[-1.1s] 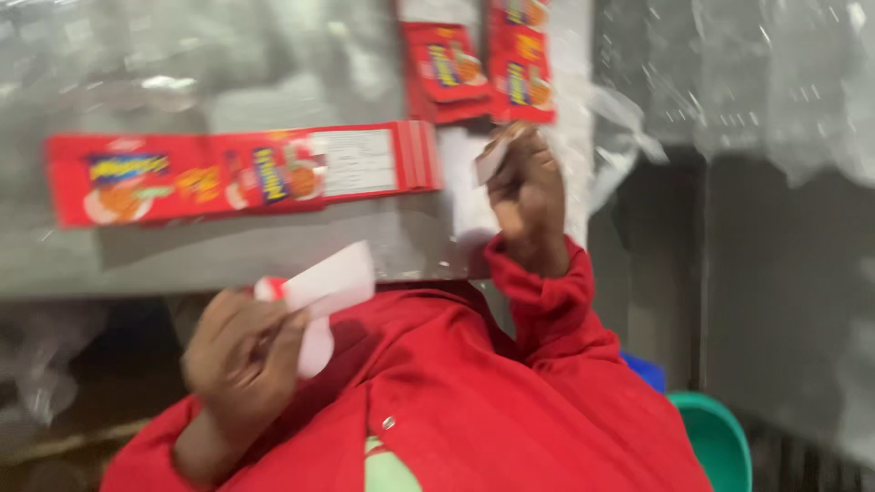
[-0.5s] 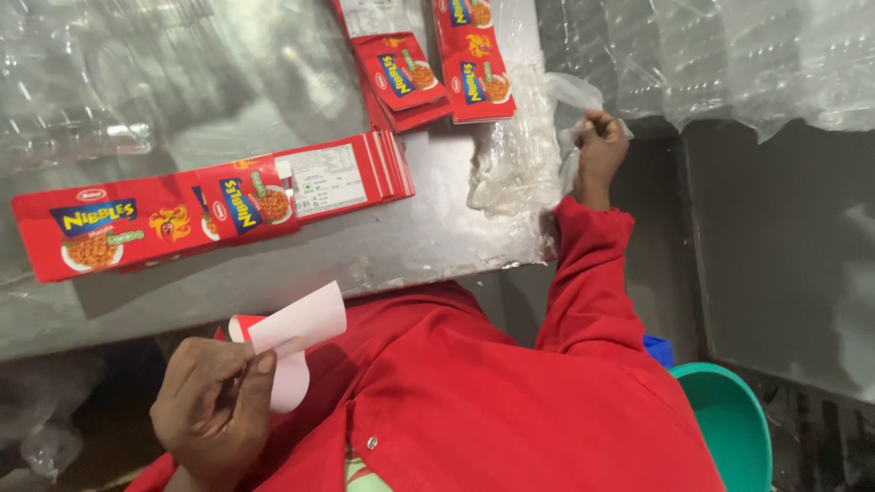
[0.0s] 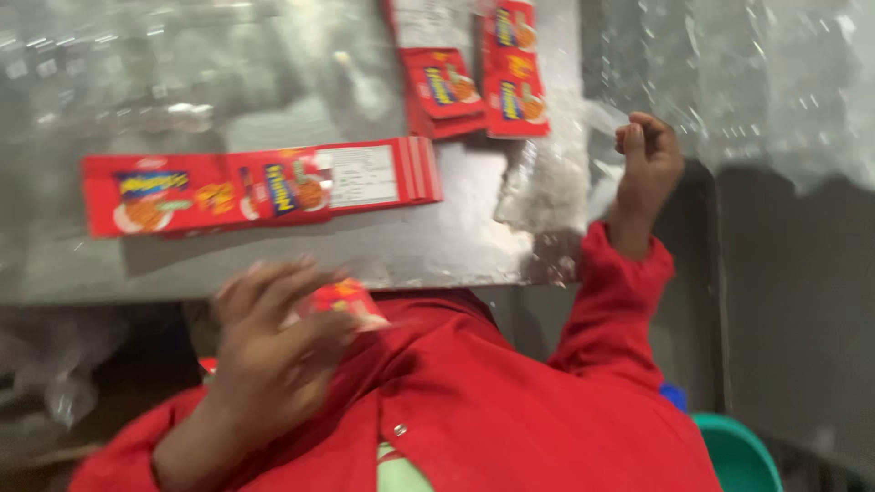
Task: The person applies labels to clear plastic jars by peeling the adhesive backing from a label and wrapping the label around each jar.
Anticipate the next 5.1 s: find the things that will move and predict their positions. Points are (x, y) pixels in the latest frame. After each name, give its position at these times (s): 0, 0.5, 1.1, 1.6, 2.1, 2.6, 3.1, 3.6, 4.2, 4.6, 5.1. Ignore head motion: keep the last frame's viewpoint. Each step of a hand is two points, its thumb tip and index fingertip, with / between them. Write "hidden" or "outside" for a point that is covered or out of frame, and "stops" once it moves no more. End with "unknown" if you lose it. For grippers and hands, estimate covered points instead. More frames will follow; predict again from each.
red Nibbles label with white back: (335, 303) (511, 409) (629, 319) (616, 306) (634, 268) (456, 311) (437, 317) (402, 323) (401, 315) (372, 328) (383, 218)
clear plastic jar: hidden hidden hidden (307, 55) (309, 314) (301, 324) (302, 365) (298, 371) (293, 373) (275, 430) (371, 324)
left hand: (343, 337)/(344, 325) (475, 369)/(497, 345) (259, 2)/outside (302, 128)/outside (287, 229)/(283, 223) (270, 231)/(280, 247) (298, 318)/(265, 304) (278, 325)/(268, 308) (275, 331)/(254, 314) (188, 428)/(205, 374) (187, 393)/(206, 343)
right hand: (625, 134)/(626, 124) (544, 317)/(498, 290) (677, 321)/(651, 309) (655, 305)/(610, 281) (710, 243)/(683, 230) (464, 280)/(456, 285) (438, 293)/(464, 288) (400, 302)/(419, 304) (403, 290)/(426, 293) (468, 206)/(463, 192) (368, 259)/(389, 148)

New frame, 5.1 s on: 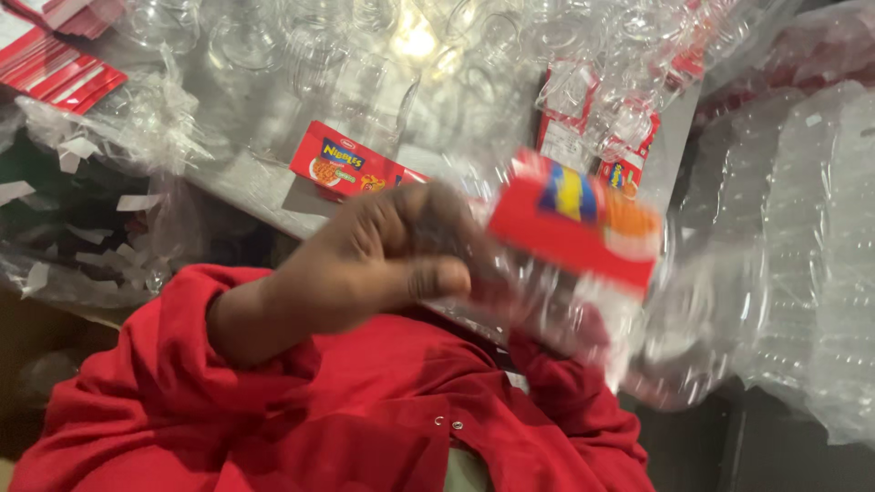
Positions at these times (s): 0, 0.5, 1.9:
red Nibbles label with white back: (574, 239) (464, 174) hidden
clear plastic jar: (595, 280) (479, 175) (19, 310)
left hand: (451, 276)/(467, 255) (419, 201)/(417, 184) (133, 328)/(70, 317)
right hand: (508, 274)/(564, 206) (458, 310)/(467, 273) (525, 242)/(543, 227)

